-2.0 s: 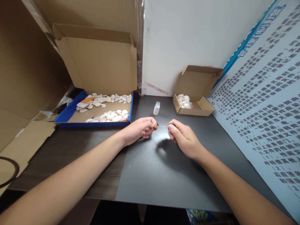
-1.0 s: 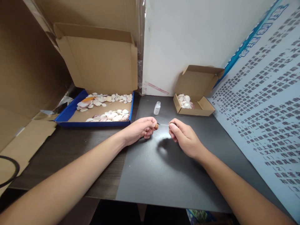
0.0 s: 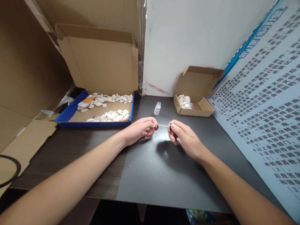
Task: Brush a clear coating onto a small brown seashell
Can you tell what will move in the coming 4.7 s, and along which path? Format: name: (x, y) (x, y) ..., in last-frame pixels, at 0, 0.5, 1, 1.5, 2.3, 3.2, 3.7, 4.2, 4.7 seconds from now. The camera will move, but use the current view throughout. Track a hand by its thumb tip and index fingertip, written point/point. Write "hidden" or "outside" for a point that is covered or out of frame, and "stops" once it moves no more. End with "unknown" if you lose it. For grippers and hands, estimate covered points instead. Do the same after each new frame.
black-capped applicator brush: (169, 127) (169, 127) (171, 127) (170, 127) (171, 127) (174, 124) (172, 127) (173, 128) (170, 128)

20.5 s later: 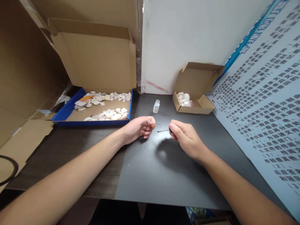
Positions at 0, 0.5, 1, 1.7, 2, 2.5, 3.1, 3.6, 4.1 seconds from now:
black-capped applicator brush: (169, 130) (167, 130) (168, 128) (168, 128) (168, 129) (169, 126) (173, 125) (175, 126) (169, 127)
left hand: (153, 125)/(151, 127) (153, 125)/(150, 127) (153, 125)/(151, 127) (153, 125)/(150, 127) (153, 125)/(151, 127) (157, 124)/(155, 126) (158, 123)/(155, 125) stops
right hand: (169, 124)/(176, 137) (168, 125)/(172, 137) (169, 124)/(172, 136) (168, 124)/(173, 136) (169, 124)/(173, 136) (171, 122)/(175, 133) (174, 121)/(173, 133) (177, 120)/(176, 134) (172, 123)/(173, 135)

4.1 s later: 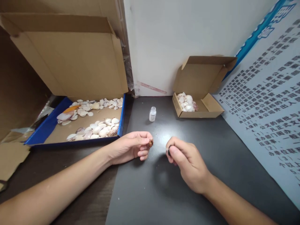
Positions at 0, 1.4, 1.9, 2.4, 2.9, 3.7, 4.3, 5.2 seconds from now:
black-capped applicator brush: (167, 150) (175, 151) (171, 152) (169, 161) (170, 157) (168, 157) (169, 159) (164, 160)
left hand: (152, 140)/(150, 144) (151, 145)/(149, 147) (151, 145)/(148, 148) (151, 145)/(147, 149) (151, 146)/(145, 149) (148, 147)/(146, 148) (150, 144)/(147, 148) (148, 145)/(144, 148)
right hand: (170, 145)/(172, 159) (176, 146)/(177, 162) (172, 151)/(174, 164) (170, 156)/(175, 170) (169, 157)/(173, 169) (167, 158)/(172, 169) (166, 158)/(173, 170) (165, 158)/(171, 170)

